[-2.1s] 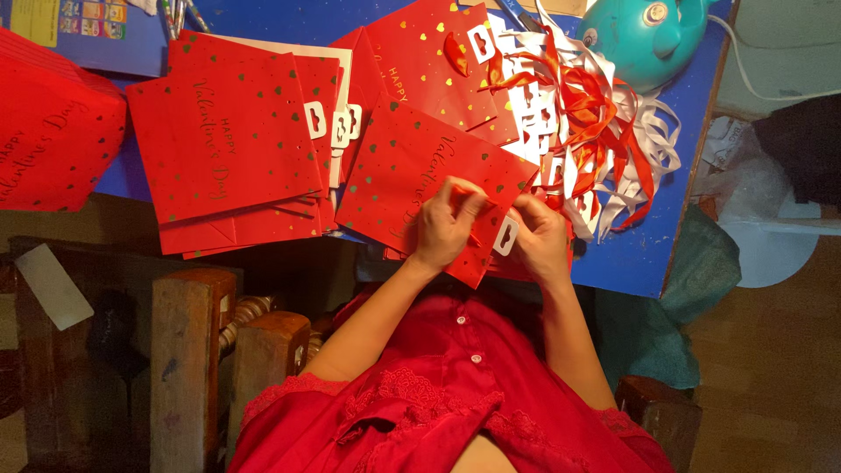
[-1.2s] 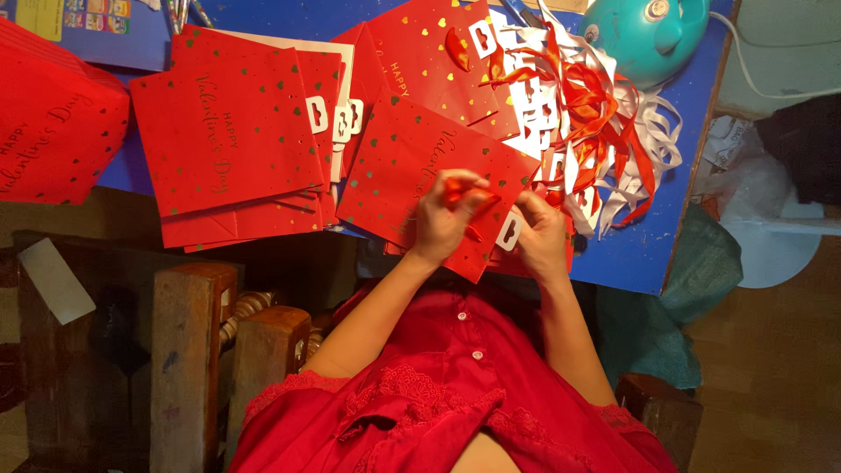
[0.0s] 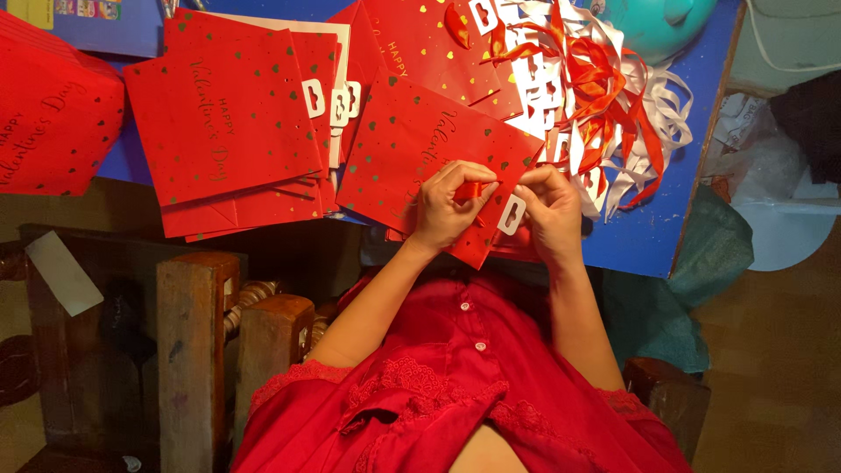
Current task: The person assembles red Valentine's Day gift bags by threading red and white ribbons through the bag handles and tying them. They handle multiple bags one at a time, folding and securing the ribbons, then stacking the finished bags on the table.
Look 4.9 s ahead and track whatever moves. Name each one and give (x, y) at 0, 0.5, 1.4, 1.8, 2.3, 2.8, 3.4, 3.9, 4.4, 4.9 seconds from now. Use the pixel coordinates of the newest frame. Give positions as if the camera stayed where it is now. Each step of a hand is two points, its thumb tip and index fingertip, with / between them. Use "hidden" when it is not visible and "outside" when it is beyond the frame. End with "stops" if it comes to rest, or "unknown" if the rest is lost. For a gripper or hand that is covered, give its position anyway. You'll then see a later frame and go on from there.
red Valentine's gift bag with hearts: (436, 169) (430, 173) (427, 183) (432, 194) (413, 201) (417, 193) (419, 189) (419, 186) (421, 187) (417, 196)
red satin ribbon handle: (468, 192) (459, 197) (454, 206) (435, 238) (370, 225) (375, 217) (393, 214) (400, 220) (457, 222) (481, 259)
left hand: (493, 186)/(489, 180) (485, 190)/(480, 183) (479, 200)/(473, 193) (407, 190)/(404, 170) (482, 253)/(457, 243) (483, 233)/(455, 224) (490, 227)/(465, 216) (492, 224)/(465, 218) (492, 224)/(466, 217) (487, 234)/(461, 225)
right hand: (517, 185)/(520, 182) (510, 190)/(514, 188) (501, 194)/(496, 190) (529, 199)/(506, 208) (525, 211)/(498, 184) (480, 243)/(479, 222) (514, 213)/(522, 207) (503, 211)/(511, 206) (493, 219)/(496, 215) (483, 235)/(487, 225)

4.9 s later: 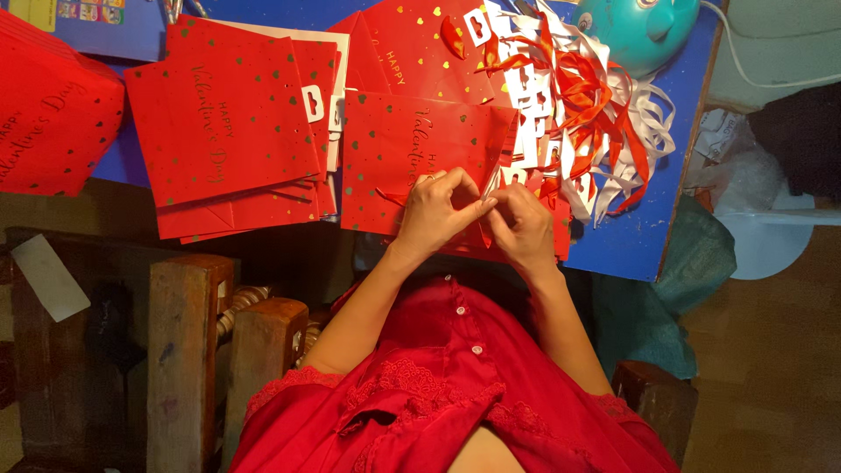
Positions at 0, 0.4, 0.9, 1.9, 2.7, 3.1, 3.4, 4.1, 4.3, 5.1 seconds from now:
red satin ribbon handle: (488, 231) (505, 220) (535, 204) (541, 207) (553, 208) (556, 211) stops
left hand: (494, 203)/(468, 196) (496, 213)/(470, 200) (480, 217)/(467, 206) (488, 221)/(470, 209) (478, 219)/(464, 203) (473, 225)/(469, 216) (477, 221)/(474, 213) stops
right hand: (490, 208)/(494, 197) (497, 209)/(501, 198) (524, 199)/(528, 192) (583, 224)/(589, 208) (507, 196)/(509, 188) (501, 212)/(502, 207) (504, 213)/(505, 203) (500, 222)/(503, 205) (499, 217)/(499, 202) (498, 208)/(501, 195)

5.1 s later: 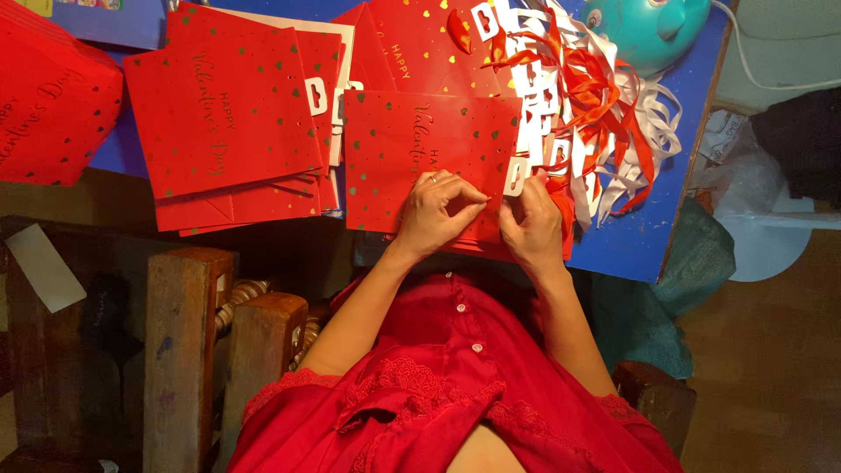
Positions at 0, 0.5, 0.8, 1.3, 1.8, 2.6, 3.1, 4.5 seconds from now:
red Valentine's gift bag with hearts: (430, 166) (423, 176) (407, 209) (390, 179) (315, 234) (139, 246) (60, 238) (60, 238)
red Valentine's gift bag with hearts: (428, 49) (428, 49) (428, 49) (428, 49) (428, 49) (428, 49) (415, 66) (404, 134)
red satin ribbon handle: (564, 208) (544, 195) (604, 69) (619, 139) (619, 139) hidden hidden hidden
red satin ribbon handle: (459, 32) (459, 32) (459, 32) (459, 32) (459, 32) (459, 32) (459, 32) (468, 151)
left hand: (480, 207)/(481, 201) (478, 212)/(475, 206) (473, 245)/(473, 227) (469, 229)/(470, 215) (436, 257)/(433, 228) (319, 250)/(331, 224) (418, 178)/(411, 130) (398, 246)/(397, 237)
right hand: (502, 199)/(505, 185) (559, 173)/(550, 166) (605, 66)/(612, 34) (504, 165)/(514, 160) (452, 209)/(461, 176) (376, 189)/(363, 142) (423, 203)/(417, 187) (467, 288)/(456, 296)

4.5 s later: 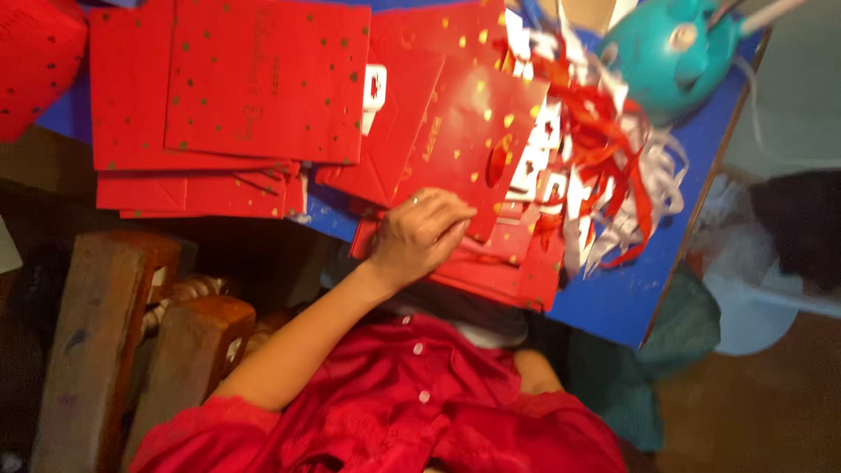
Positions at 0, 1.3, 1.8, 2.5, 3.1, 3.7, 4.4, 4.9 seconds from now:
red Valentine's gift bag with hearts: (440, 135) (443, 162) (424, 173) (414, 177) stops
red satin ribbon handle: (498, 162) (484, 203) (459, 222) (457, 210) (442, 202) (457, 205) (451, 207) (449, 201)
left hand: (464, 221)/(467, 210) (477, 226)/(488, 191) (461, 236)/(475, 213) (445, 215)/(449, 204) (451, 217)/(450, 208) (463, 229)/(466, 207) (469, 222)/(460, 211) (469, 224)/(453, 212)
right hand: (500, 284)/(488, 290) (505, 220)/(521, 185) (488, 237)/(488, 233) (483, 236)/(482, 225) (478, 228)/(478, 224) (474, 231)/(476, 222) (473, 234)/(474, 228) (475, 235)/(477, 229)

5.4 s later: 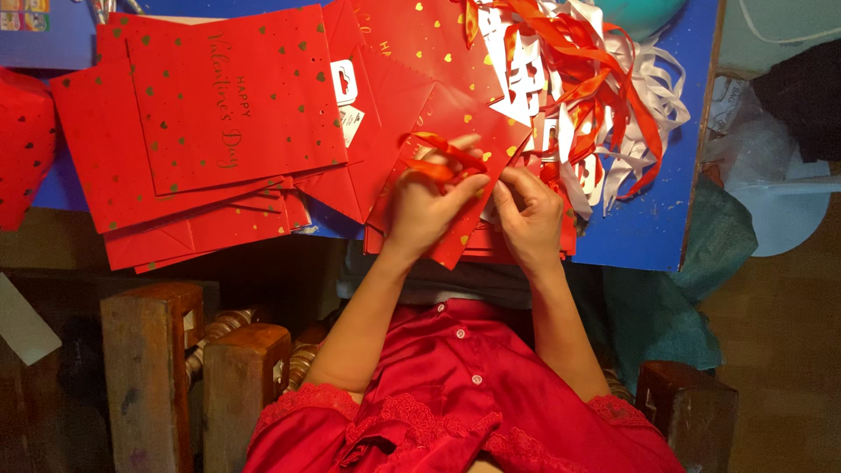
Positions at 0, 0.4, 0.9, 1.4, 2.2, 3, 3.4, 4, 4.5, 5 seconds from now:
red Valentine's gift bag with hearts: (414, 151) (417, 151) (416, 148) (426, 149) (443, 156) stops
red satin ribbon handle: (434, 156) (422, 178) (393, 175) (406, 100) (413, 134) (411, 136) (405, 146) (465, 211) (499, 212) (526, 209)
left hand: (477, 182)/(469, 150) (478, 171)/(477, 163) (454, 155)/(455, 151) (428, 165)/(435, 142) (504, 222)/(474, 191) (480, 202)/(467, 184) (480, 205)/(470, 199) (478, 208)/(468, 206) stops
right hand: (498, 180)/(496, 172) (501, 177)/(495, 175) (508, 175)/(494, 172) (500, 173)/(500, 187) (504, 228)/(505, 203) (478, 211)/(485, 201) (504, 206)/(503, 194) (511, 209)/(522, 198) (515, 214)/(527, 200) (515, 208)/(530, 197)

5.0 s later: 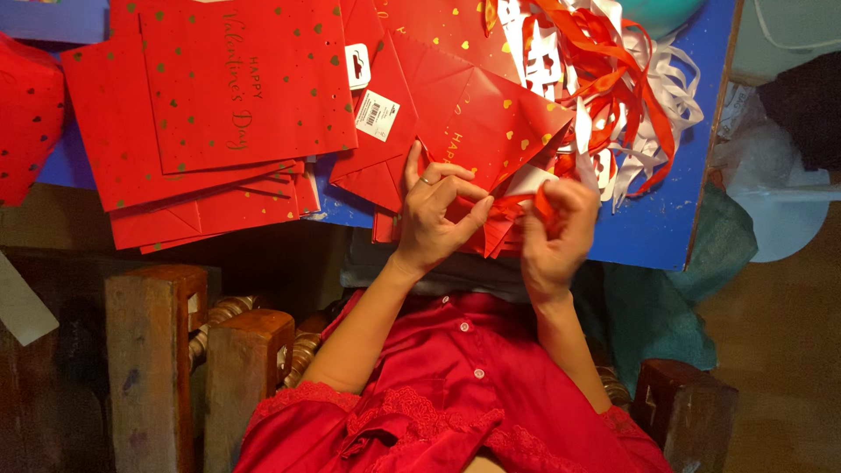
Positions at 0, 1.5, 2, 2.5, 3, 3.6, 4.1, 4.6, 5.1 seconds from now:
red Valentine's gift bag with hearts: (451, 143) (448, 146) (449, 144) (451, 144) (451, 143) (437, 137) (531, 151) (556, 154) (446, 155)
red satin ribbon handle: (536, 204) (513, 216) (513, 219) (505, 211) (677, 109) hidden hidden hidden hidden
left hand: (490, 201)/(478, 200) (488, 217)/(491, 196) (481, 210)/(487, 201) (490, 213)/(480, 198) (483, 202)/(480, 181) (451, 178)/(455, 173) (404, 250)/(410, 239) (507, 245)/(517, 243) (513, 203)/(498, 157)
right hand: (525, 202)/(540, 191) (503, 213)/(508, 205) (504, 214)/(512, 205) (504, 215)/(500, 199) (665, 104)/(676, 87) (510, 230)/(496, 197) (641, 159)/(677, 158) (632, 207)/(656, 193) (553, 193)/(525, 166)

